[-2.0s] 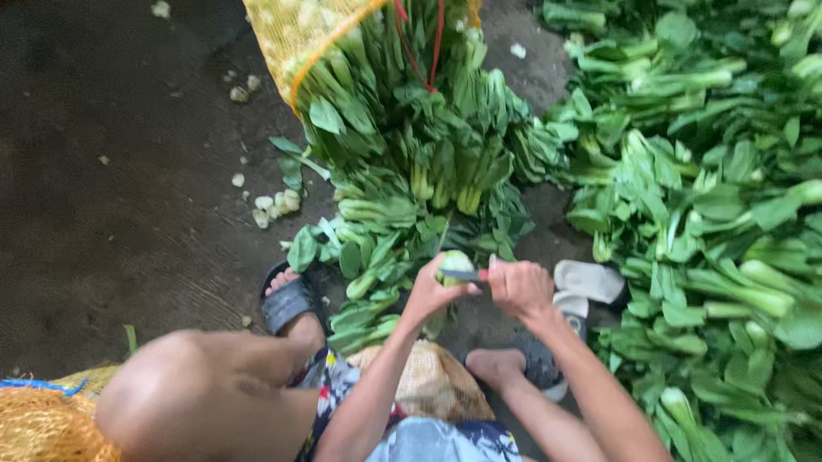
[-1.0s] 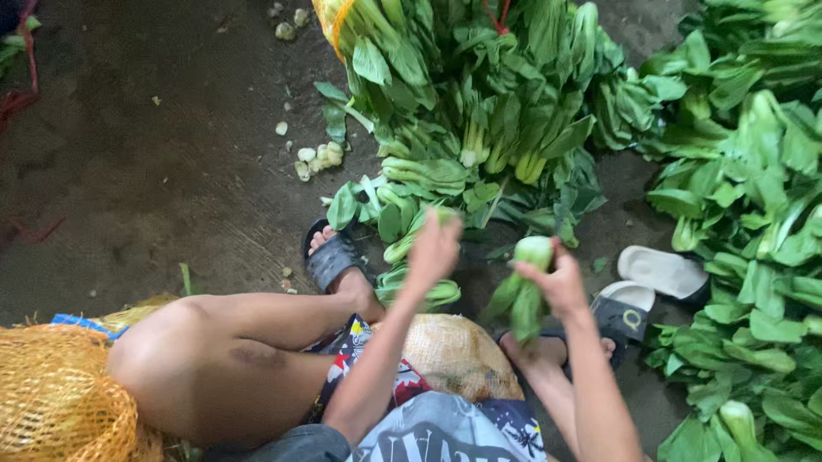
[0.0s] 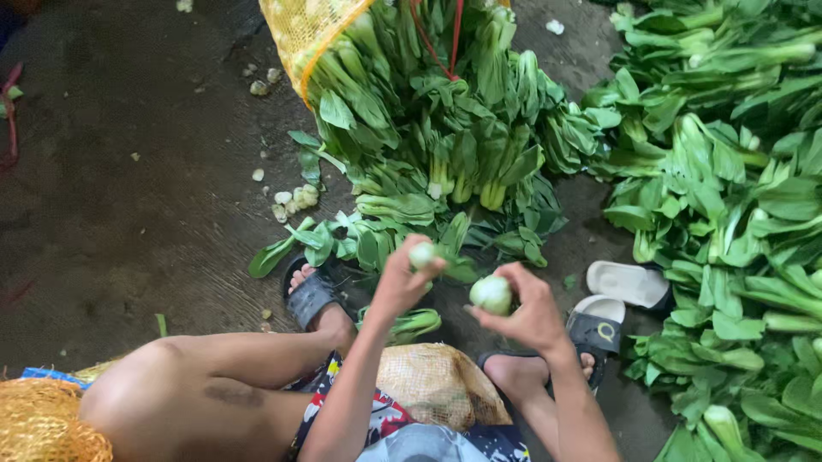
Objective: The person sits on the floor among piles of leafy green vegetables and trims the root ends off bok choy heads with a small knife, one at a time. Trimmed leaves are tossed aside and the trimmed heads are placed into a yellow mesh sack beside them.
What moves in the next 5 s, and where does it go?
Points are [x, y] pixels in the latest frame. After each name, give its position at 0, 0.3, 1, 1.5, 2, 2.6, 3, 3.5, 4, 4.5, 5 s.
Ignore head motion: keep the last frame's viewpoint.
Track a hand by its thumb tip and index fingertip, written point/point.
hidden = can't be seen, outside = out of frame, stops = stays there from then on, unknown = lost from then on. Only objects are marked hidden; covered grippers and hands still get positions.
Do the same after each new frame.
small knife with red handle: [512, 267] [464, 281] [617, 258] [543, 278] [478, 296] [502, 273] [606, 255] [544, 262] [487, 269] [493, 273] [557, 267]
bok choy head: [491, 295] [481, 305] [540, 305] hidden hidden hidden hidden hidden hidden hidden hidden
bok choy head: [434, 259] [447, 273] [533, 284] hidden hidden hidden hidden hidden hidden hidden hidden
bok choy head: [408, 323] [408, 323] [408, 323] [446, 300] [463, 289] [468, 305] [548, 304] [536, 316] [510, 315] [472, 327] [502, 324]
bok choy head: [452, 236] [452, 236] [452, 236] [452, 236] [452, 236] [452, 236] [452, 236] [476, 234] [489, 270] [483, 309] [513, 323]
left hand: [447, 261]/[435, 251] [464, 292]/[453, 266] [439, 271]/[440, 271] [459, 309]/[446, 282] [476, 308]/[470, 286] [478, 295]/[475, 268] [443, 276]/[444, 267] [482, 245]/[479, 230] [486, 280]/[484, 270] [464, 287]/[466, 269] [462, 289]/[464, 272]
right hand: [475, 310]/[495, 280] [475, 321]/[488, 289] [606, 291]/[592, 268] [597, 294]/[581, 280] [503, 282]/[497, 297] [500, 301]/[492, 293] [559, 292]/[567, 269] [513, 302]/[530, 281] [487, 309]/[501, 283] [469, 298]/[469, 286] [532, 287]/[523, 277]

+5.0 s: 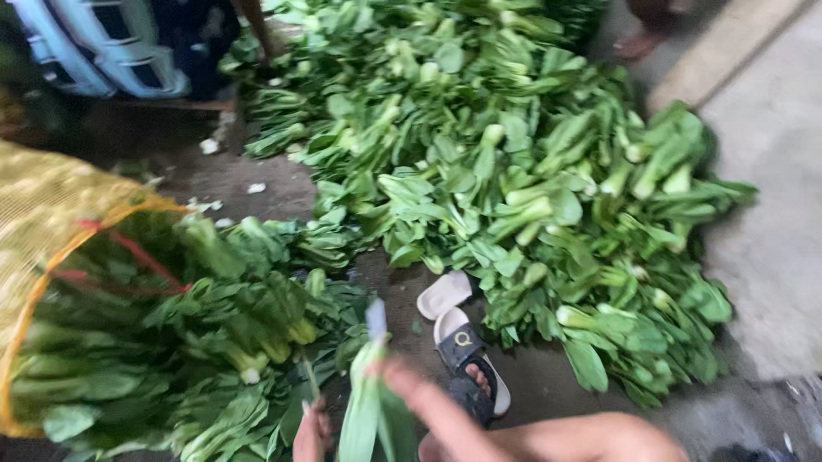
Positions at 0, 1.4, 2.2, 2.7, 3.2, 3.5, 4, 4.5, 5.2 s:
small knife with red handle: [376, 323] [351, 359] [436, 286] [311, 362] [313, 375] [333, 361] [341, 321] [333, 343] [320, 379]
bok choy head: [217, 413] [217, 413] [192, 421] [251, 388] [287, 384] [300, 383] [342, 400] [328, 390] [337, 391]
bok choy head: hidden hidden hidden hidden hidden hidden hidden [239, 415] [313, 384]
left hand: [343, 406]/[334, 391] [340, 398]/[331, 379] [190, 403]/[201, 417] [280, 379]/[255, 368] [319, 384]/[297, 370] [331, 384]/[312, 373] [239, 396]/[237, 397] [250, 410]/[226, 406] [332, 386]/[308, 376]
right hand: [373, 353]/[365, 353] [371, 345]/[374, 353] [422, 302]/[415, 311] [318, 344]/[333, 358] [321, 348]/[332, 362] [343, 336]/[351, 349] [340, 366]/[335, 356] [322, 408]/[327, 380] [343, 400]/[342, 372]

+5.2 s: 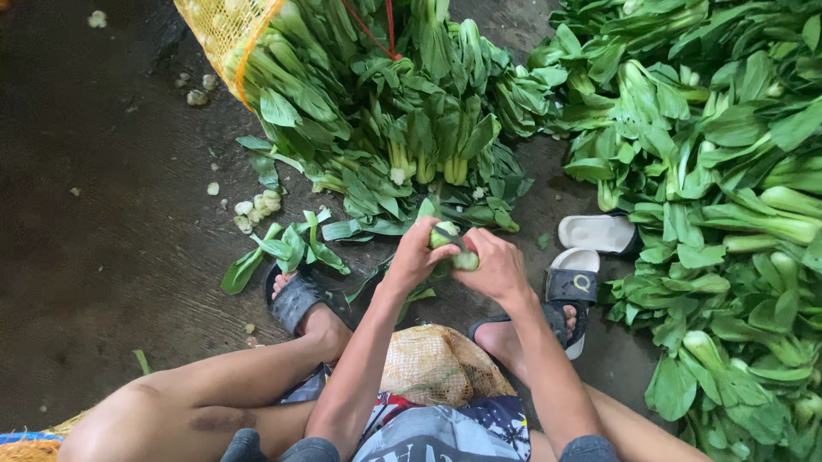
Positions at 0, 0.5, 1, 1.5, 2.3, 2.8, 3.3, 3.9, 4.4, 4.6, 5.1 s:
small knife with red handle: [452, 237] [488, 213] [684, 314] [573, 252] [522, 215] [460, 246] [464, 260] [495, 223] [497, 240] [543, 219] [541, 247]
bok choy head: [443, 236] [450, 252] hidden hidden hidden hidden hidden hidden hidden hidden hidden
bok choy head: hidden hidden hidden hidden [401, 199] [447, 236] [454, 251] [464, 254] [481, 287] [508, 276] [507, 288]
left hand: [457, 251]/[443, 227] [442, 225]/[443, 218] [385, 172]/[343, 192] [350, 262]/[321, 233] [397, 210]/[380, 175] [462, 256]/[454, 225] [467, 275]/[463, 250] [458, 235]/[461, 225] [460, 243]/[459, 232] [438, 225]/[424, 208] [455, 262]/[442, 250]
right hand: [459, 268]/[474, 247] [465, 254]/[466, 236] [738, 304]/[713, 297] [578, 233]/[572, 236] [504, 228]/[488, 232] [487, 230]/[481, 249] [489, 242]/[484, 262] [473, 255]/[482, 241] [478, 264]/[476, 251] [507, 252]/[514, 237] [494, 274]/[506, 258]

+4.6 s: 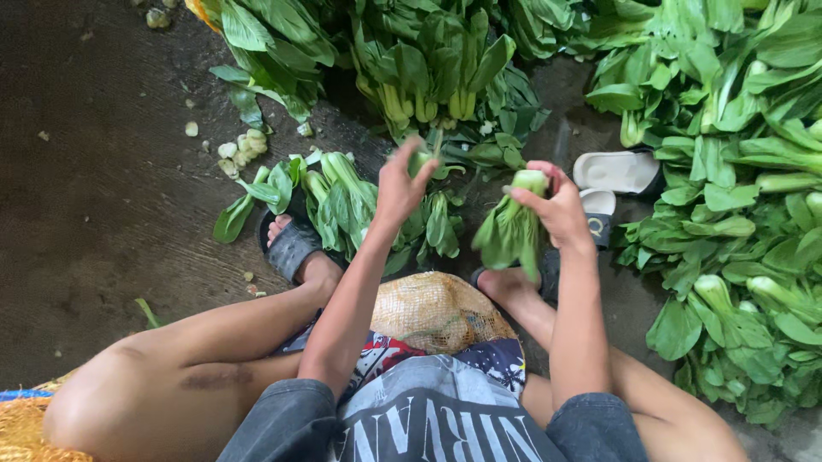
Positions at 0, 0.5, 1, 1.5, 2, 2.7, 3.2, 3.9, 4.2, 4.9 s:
small knife with red handle: [559, 154] [554, 186] [475, 196] [569, 176] [675, 154] [476, 165] [470, 188] [488, 164] hidden hidden
bok choy head: [516, 218] [514, 231] [498, 232] [516, 239] [569, 190] hidden hidden hidden hidden hidden
bok choy head: hidden [448, 205] [450, 214] [443, 204] [563, 172] hidden hidden hidden hidden hidden
bok choy head: [351, 195] [351, 195] [351, 195] [351, 195] [374, 189] [413, 179] [449, 185] [446, 227] [504, 229] hidden
bok choy head: hidden hidden hidden hidden hidden [349, 163] [349, 163] [349, 163] [365, 154] [414, 125]
left hand: [440, 162]/[424, 143] [459, 202]/[445, 189] [460, 194]/[470, 195] [452, 195]/[460, 187] [383, 143]/[373, 139] [420, 177]/[425, 127] [472, 207]/[463, 172] [440, 163]/[460, 152] [349, 174]/[343, 129] [416, 142]/[406, 103]
right hand: [516, 192]/[524, 175] [500, 216]/[514, 198] [479, 230]/[490, 209] [490, 229]/[495, 208] [618, 181]/[614, 171] [507, 169]/[494, 177] [502, 178]/[489, 193] [460, 209]/[462, 183] [597, 179]/[586, 156] [558, 157]/[543, 164]

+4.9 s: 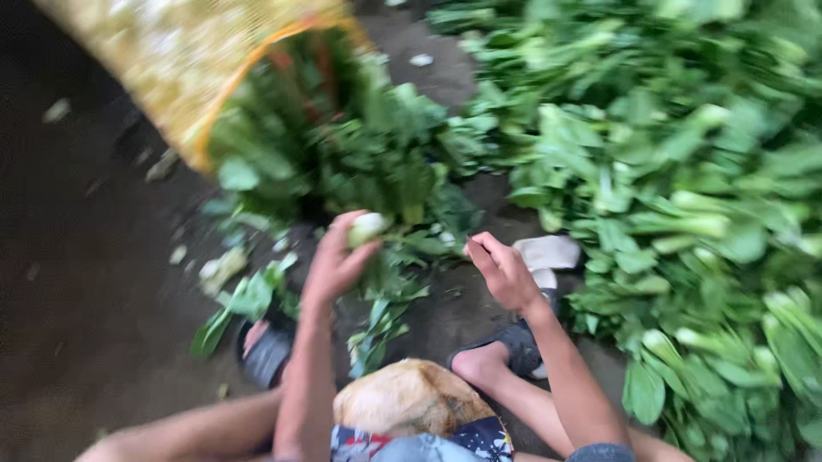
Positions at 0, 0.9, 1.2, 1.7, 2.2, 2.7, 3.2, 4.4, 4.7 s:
small knife with red handle: hidden [470, 231] [555, 198] [570, 170] [507, 193] [440, 218] [410, 243] [559, 187] [526, 201]
bok choy head: [369, 234] [444, 272] [487, 254] [493, 208] [493, 233] [464, 229] [431, 249] [499, 246] [489, 244]
bok choy head: hidden hidden hidden hidden [438, 227] [419, 218] [400, 235] [489, 222] [474, 230]
left hand: [373, 247]/[362, 219] [437, 257]/[439, 253] [366, 264]/[355, 261] [414, 239]/[430, 225] [444, 250]/[436, 214] [439, 233]/[422, 199] [416, 254]/[401, 225] [386, 227]/[385, 214] [399, 219]/[396, 210]
right hand: [479, 245]/[472, 252] [461, 275]/[462, 265] [516, 225]/[518, 221] [523, 195]/[529, 192] [483, 224]/[496, 217] [456, 238]/[465, 221] [426, 258]/[430, 240] [521, 218]/[519, 197] [472, 238]/[480, 207]

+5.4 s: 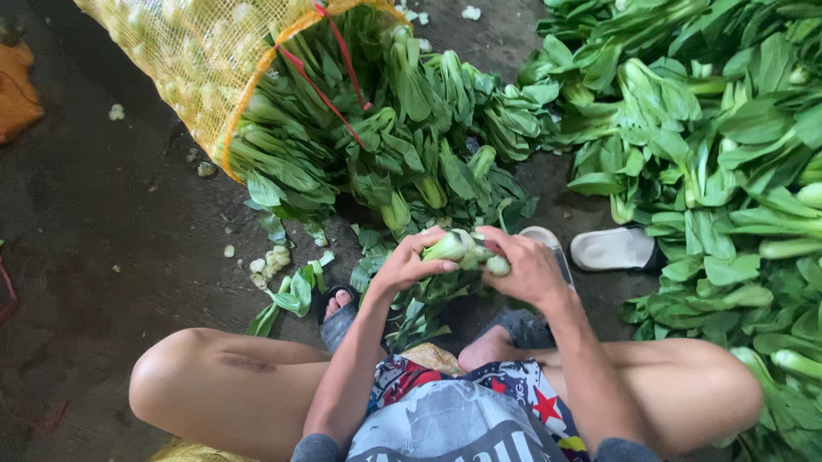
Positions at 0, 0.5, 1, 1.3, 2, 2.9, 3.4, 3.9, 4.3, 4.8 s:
small knife with red handle: [480, 241] [524, 202] [792, 289] [722, 188] [474, 226] [487, 240] [479, 219] outside [513, 187] [493, 214]
bok choy head: [444, 250] [486, 236] hidden hidden hidden hidden hidden hidden hidden hidden
bok choy head: [389, 199] [389, 199] [384, 191] [399, 185] [425, 229] [454, 253] [453, 260] hidden hidden hidden
bok choy head: hidden hidden hidden hidden hidden hidden hidden [377, 129] [419, 170] [479, 211]
left hand: [454, 272]/[459, 252] [482, 263]/[471, 212] [416, 198]/[379, 191] [417, 220]/[377, 197] [431, 224]/[419, 188] [475, 279]/[472, 242] [422, 218]/[419, 213] [392, 129]/[366, 123] [434, 173]/[414, 156] [482, 227]/[473, 196]
right hand: [489, 273]/[483, 229] [489, 243]/[490, 223] outside [653, 201]/[638, 200] [490, 245]/[491, 245] [522, 225]/[525, 243] [455, 274]/[459, 253] outside [536, 199]/[538, 203] [513, 211]/[537, 220]

